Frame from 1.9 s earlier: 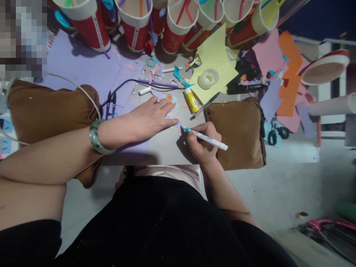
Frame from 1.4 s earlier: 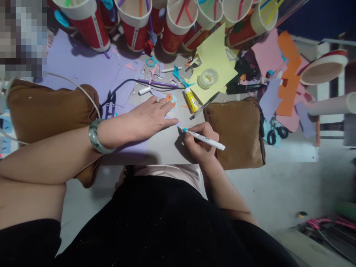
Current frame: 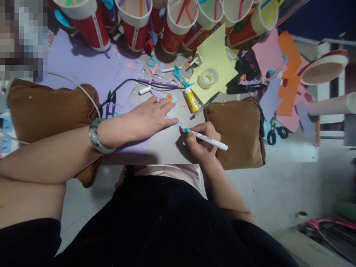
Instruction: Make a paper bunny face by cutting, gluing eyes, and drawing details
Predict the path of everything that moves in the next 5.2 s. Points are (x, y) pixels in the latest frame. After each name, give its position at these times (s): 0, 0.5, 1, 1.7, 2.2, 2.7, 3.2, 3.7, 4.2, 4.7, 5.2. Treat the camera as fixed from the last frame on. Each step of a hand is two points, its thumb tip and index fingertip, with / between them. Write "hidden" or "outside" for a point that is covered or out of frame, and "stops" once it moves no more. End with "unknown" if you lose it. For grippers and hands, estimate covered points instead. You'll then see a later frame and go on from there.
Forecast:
white marker with teal collar: (206, 138) (204, 137) (206, 138) (212, 134) (193, 132) (188, 127) (184, 125) (202, 130) (213, 130) (209, 131) (210, 132)
small purple paper piece: (180, 125) (180, 125) (180, 125) (180, 125) (180, 125) (172, 119) (173, 119) (176, 120) (176, 120) (177, 124) (178, 125)
left hand: (169, 123)/(175, 121) (170, 124)/(175, 121) (169, 123)/(175, 121) (165, 113)/(173, 113) (163, 117)/(160, 119) (160, 123)/(162, 126) (162, 122)/(163, 125) (163, 122)/(163, 125) (165, 127)/(168, 129) (158, 132)/(165, 135) (158, 133)/(168, 132)
right hand: (189, 131)/(192, 133) (189, 129)/(191, 132) (189, 130)/(191, 133) (196, 125)/(195, 128) (183, 128)/(178, 120) (185, 126)/(176, 117) (182, 127)/(171, 118) (192, 125)/(187, 116) (192, 124)/(194, 123) stops

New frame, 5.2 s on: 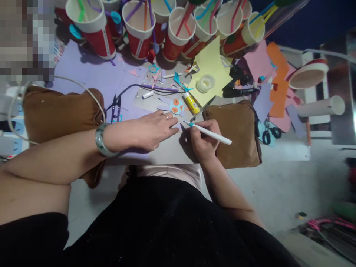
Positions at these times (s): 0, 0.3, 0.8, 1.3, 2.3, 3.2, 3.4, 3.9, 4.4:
white marker with teal collar: (210, 133) (211, 135) (205, 134) (202, 134) (199, 134) (200, 134) (202, 135) (201, 136) (199, 136)
right hand: (191, 126)/(194, 127) (194, 126)/(197, 127) (188, 128)/(191, 131) (187, 128)/(188, 130) (185, 129)/(188, 131) stops

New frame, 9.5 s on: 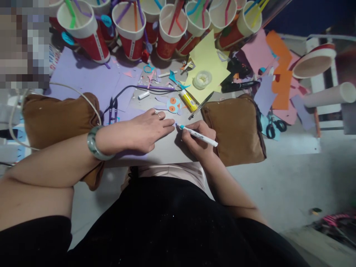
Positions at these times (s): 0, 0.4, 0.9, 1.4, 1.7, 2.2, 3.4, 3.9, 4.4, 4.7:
left hand: (152, 139)/(171, 133) (153, 139)/(171, 133) (153, 138)/(171, 132) (154, 138)/(171, 132) (154, 138)/(172, 131) (153, 138)/(171, 132) (163, 122)/(171, 123) stops

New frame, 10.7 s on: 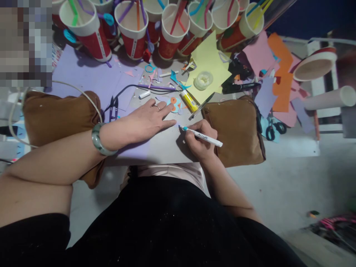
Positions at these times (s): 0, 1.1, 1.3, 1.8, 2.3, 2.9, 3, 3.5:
right hand: (189, 130)/(190, 133) (184, 130)/(186, 133) (183, 130)/(185, 133) (186, 132)/(188, 134) (186, 130)/(188, 134) (188, 130)/(191, 132) (191, 129)/(193, 129) (191, 126)/(192, 126)

